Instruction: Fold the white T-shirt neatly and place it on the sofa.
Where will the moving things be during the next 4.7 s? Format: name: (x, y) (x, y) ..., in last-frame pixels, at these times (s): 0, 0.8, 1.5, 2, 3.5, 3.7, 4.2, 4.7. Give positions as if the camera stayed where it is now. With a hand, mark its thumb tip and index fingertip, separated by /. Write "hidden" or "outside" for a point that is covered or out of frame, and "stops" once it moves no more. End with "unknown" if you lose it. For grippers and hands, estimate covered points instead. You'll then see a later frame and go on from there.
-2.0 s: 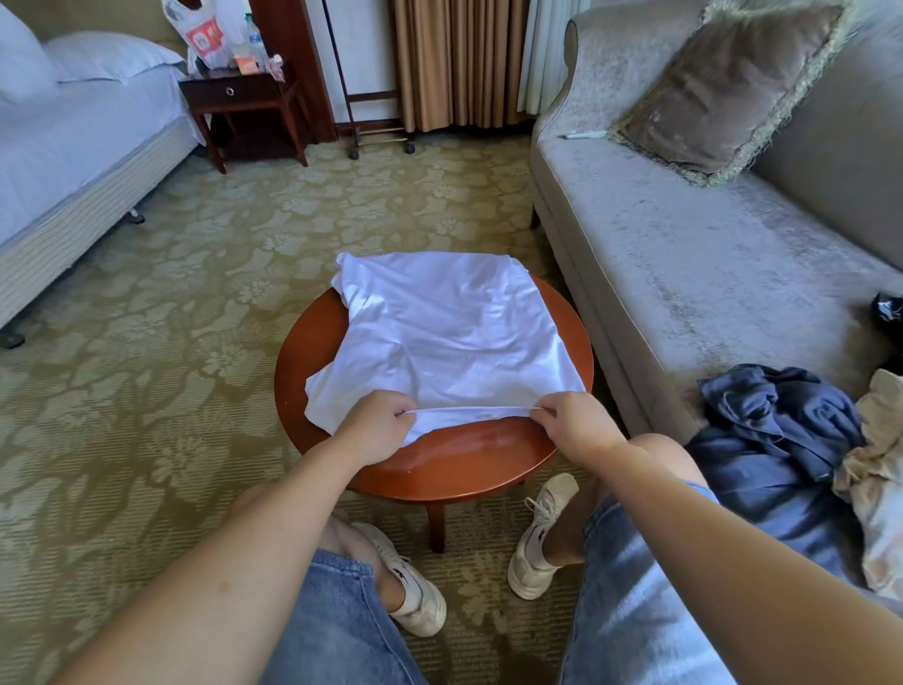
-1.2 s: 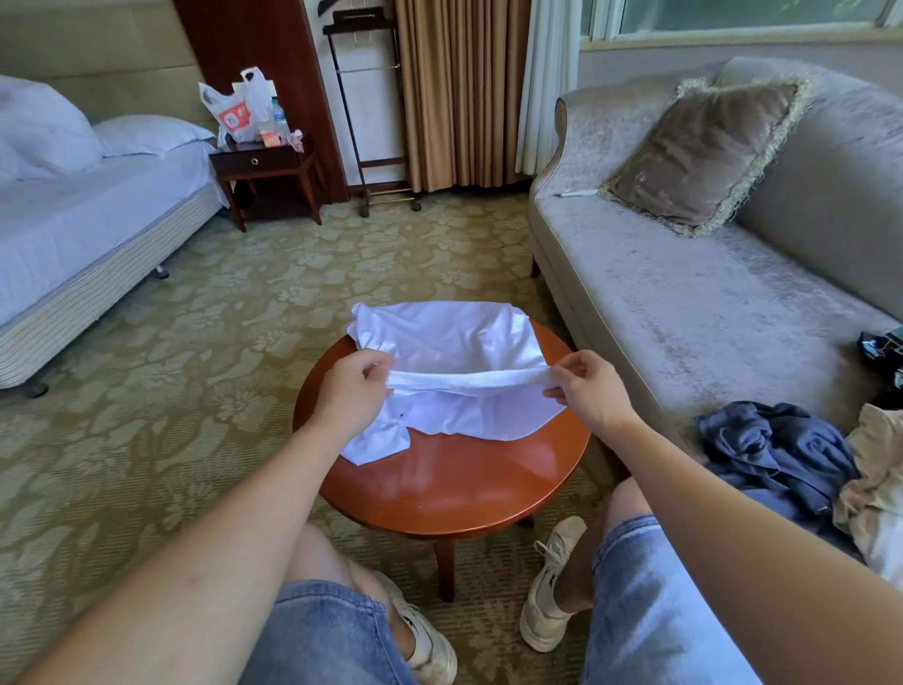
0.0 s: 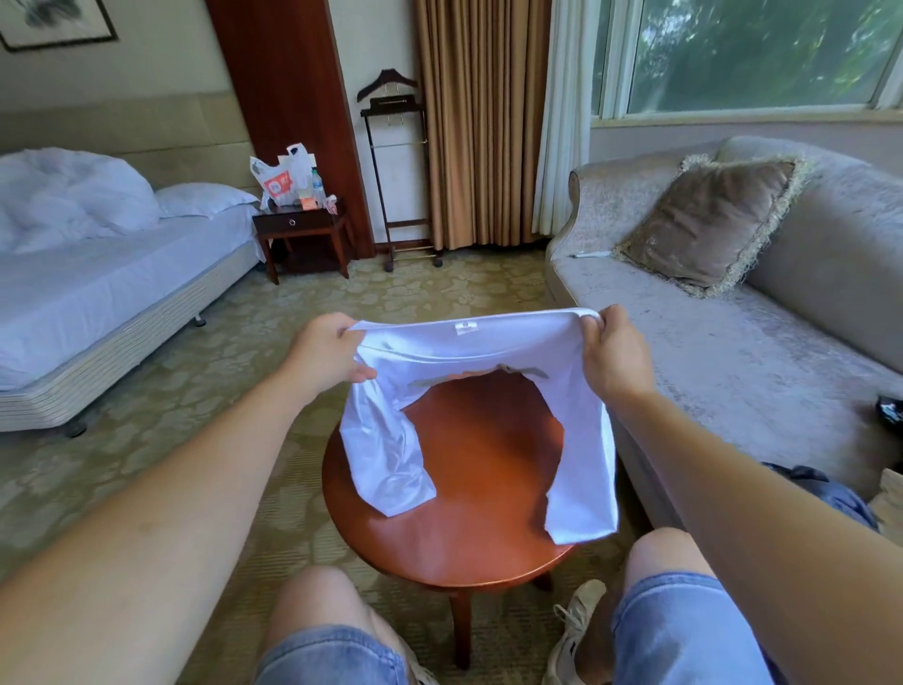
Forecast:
white Tigger T-shirt: (473, 360) (494, 386) (478, 417) (470, 430) (483, 485) (482, 489) (491, 528) (478, 537)
left hand: (357, 330)/(362, 332) (288, 178)/(288, 165) outside (428, 329)/(406, 298) (433, 437)/(413, 418) (435, 442)/(413, 421) (446, 489)/(420, 464) (426, 498)/(421, 497)
right hand: (590, 314)/(597, 335) (681, 157)/(665, 181) outside (500, 313)/(522, 287) (507, 427)/(530, 407) (506, 431)/(531, 409) (514, 479)/(540, 452) (458, 487)/(473, 474)

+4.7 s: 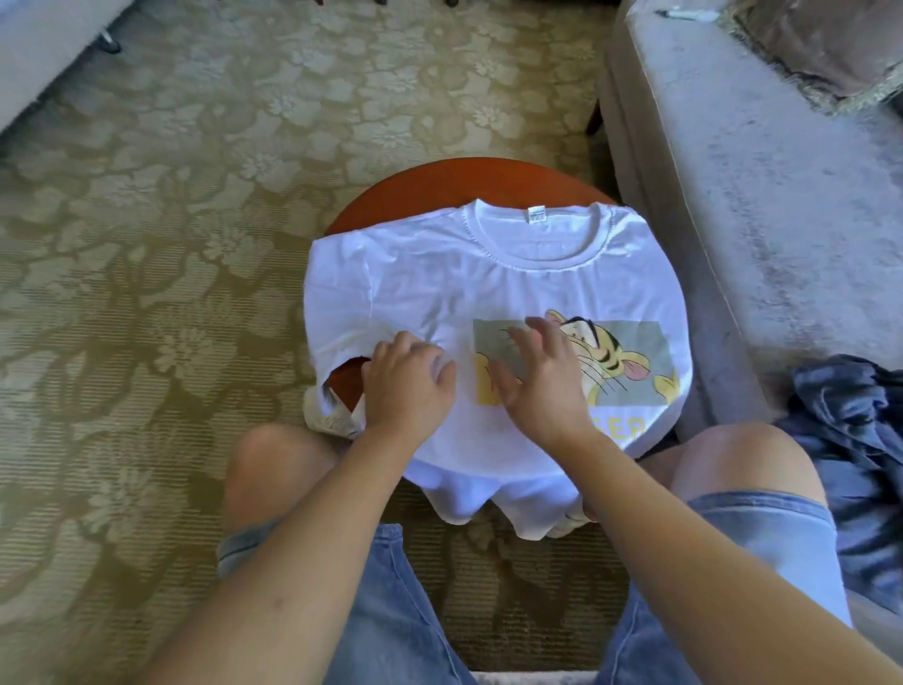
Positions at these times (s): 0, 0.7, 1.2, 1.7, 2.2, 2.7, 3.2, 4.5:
white Tigger T-shirt: (511, 417) (523, 415) (541, 407) (540, 411) (538, 408) (541, 407) (534, 406) (505, 394)
left hand: (448, 363)/(439, 358) (318, 309)/(270, 312) (359, 314)/(282, 312) (341, 313)/(289, 332) (309, 307)/(238, 297) (309, 310)/(253, 318) (314, 342)/(303, 288) (424, 311)/(403, 278)
right hand: (494, 358)/(511, 338) (464, 342)/(489, 304) (490, 324)/(519, 294) (490, 325)/(520, 295) (493, 325)/(521, 294) (491, 325)/(520, 290) (491, 325)/(520, 292) (469, 312)/(477, 275)

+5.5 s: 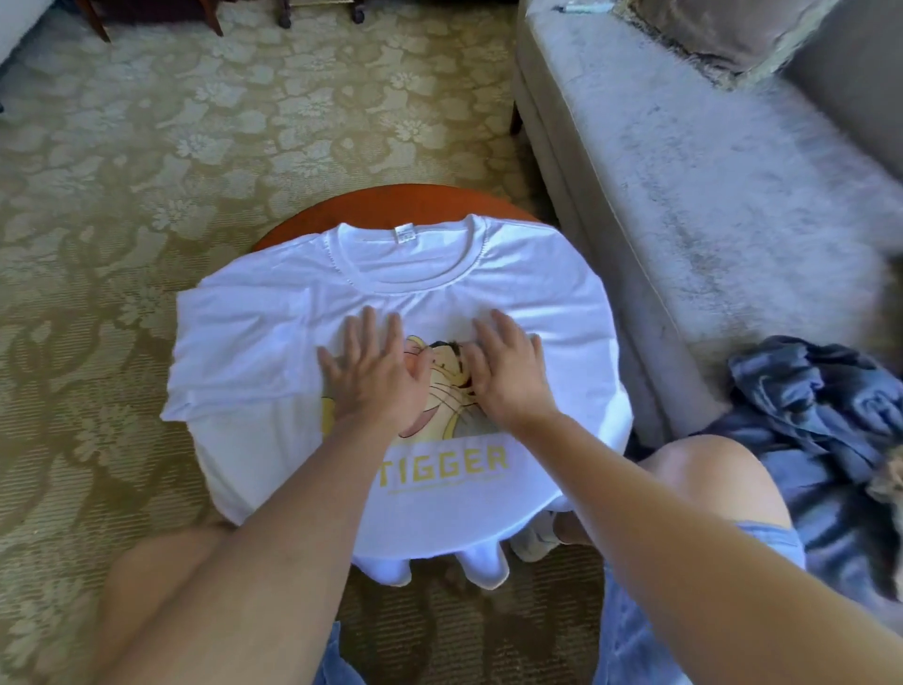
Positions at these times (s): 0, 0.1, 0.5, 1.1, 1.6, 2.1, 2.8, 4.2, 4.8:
white Tigger T-shirt: (430, 459) (425, 462) (433, 449) (433, 432) (424, 422) (416, 429) (421, 425) (421, 438) (427, 438)
left hand: (424, 344)/(394, 309) (431, 347)/(392, 309) (466, 328)/(424, 304) (490, 329)/(457, 287) (473, 315)/(439, 276) (473, 322)/(439, 282) (472, 321)/(438, 282) (451, 326)/(442, 324) (495, 381)/(499, 319)
right hand: (474, 341)/(477, 321) (529, 320)/(535, 308) (639, 339)/(617, 365) (630, 336)/(580, 354) (632, 325)/(576, 335) (628, 353)/(576, 395) (634, 313)/(614, 323) (532, 311)/(528, 333) (541, 314)/(545, 343)

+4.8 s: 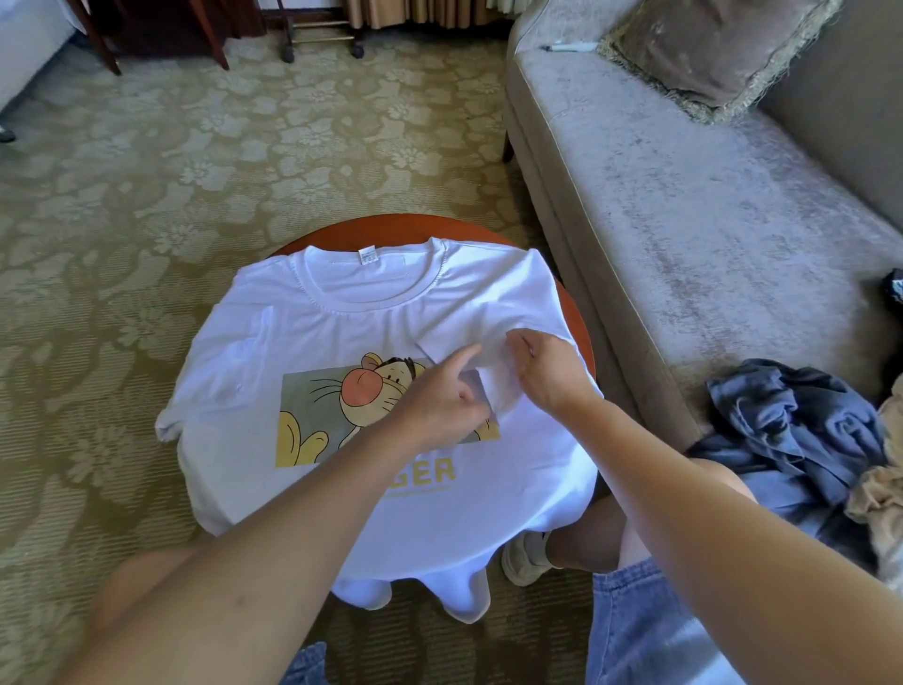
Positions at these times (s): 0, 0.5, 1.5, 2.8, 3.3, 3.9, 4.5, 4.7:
white Tigger T-shirt: (412, 459) (410, 460) (399, 461) (405, 420) (409, 432) (408, 443) (407, 379) (400, 369)
left hand: (476, 404)/(481, 344) (449, 335)/(433, 304) (325, 342)/(278, 320) (241, 405)/(182, 373) (252, 456)/(160, 460) (163, 478)/(180, 436) (238, 298)/(232, 271) (274, 337)/(241, 298)
right hand: (521, 339)/(524, 367) (471, 374)/(492, 333) (460, 334)/(489, 303) (550, 352)/(601, 323) (568, 412)/(606, 413) (608, 426)/(599, 370) (532, 280)/(515, 244) (532, 304)/(523, 268)

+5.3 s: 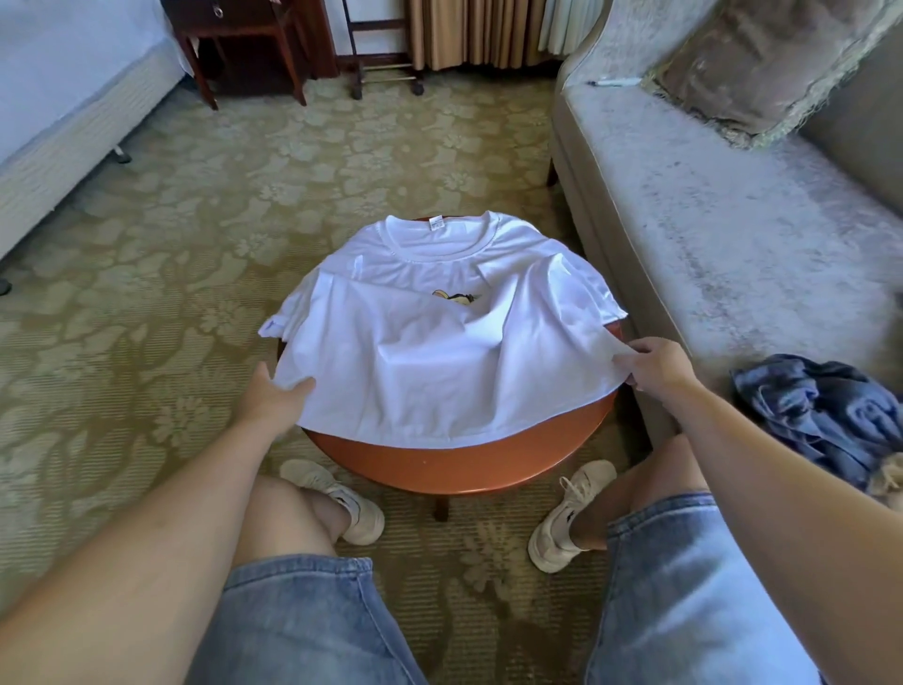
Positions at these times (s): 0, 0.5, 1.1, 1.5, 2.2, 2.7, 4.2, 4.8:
white Tigger T-shirt: (449, 339) (452, 337) (459, 352) (466, 350) (453, 354) (448, 401) (436, 303) (444, 319)
left hand: (313, 376)/(259, 364) (290, 356)/(281, 337) (355, 370)/(357, 326) (364, 343)/(370, 316) (305, 345)/(324, 337) (256, 368)/(257, 383) (202, 208)/(211, 218) (320, 253)/(279, 240)
right hand: (615, 359)/(617, 357) (632, 359)/(635, 322) (619, 372)/(600, 341) (605, 351)/(589, 350) (605, 356)/(579, 356) (644, 365)/(626, 379) (641, 163)/(626, 178) (551, 211)/(568, 199)

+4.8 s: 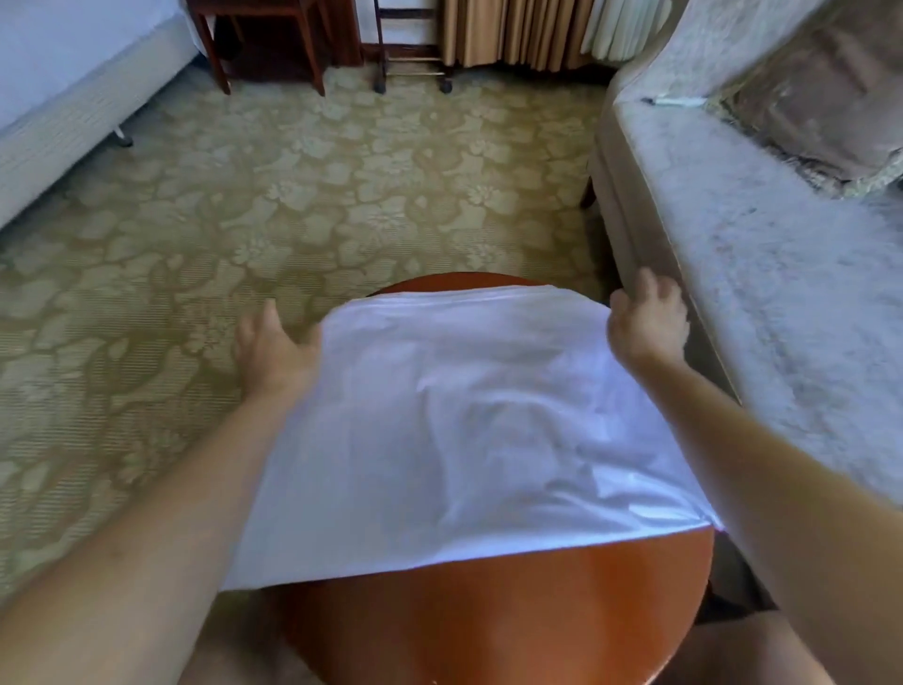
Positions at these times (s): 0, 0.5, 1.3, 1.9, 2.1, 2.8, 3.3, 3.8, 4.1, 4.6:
white Tigger T-shirt: (466, 431) (466, 431) (483, 429) (486, 425) (485, 429) (394, 441) (479, 478) (494, 423) (490, 433) (488, 424)
left hand: (314, 324)/(263, 302) (395, 429)/(352, 389) (370, 415)/(335, 382) (319, 410)/(255, 374) (314, 411)/(271, 353) (149, 401)/(170, 359) (454, 436)/(437, 391) (569, 425)/(555, 373) (493, 468)/(442, 423) (473, 457)/(440, 405)
right hand: (622, 293)/(644, 274) (556, 438)/(584, 396) (573, 436)/(623, 403) (460, 454)/(493, 403) (459, 454)/(493, 403) (364, 459)/(387, 423) (644, 446)/(615, 456) (627, 449)/(609, 453) (609, 496)/(611, 449) (528, 402)/(556, 360)

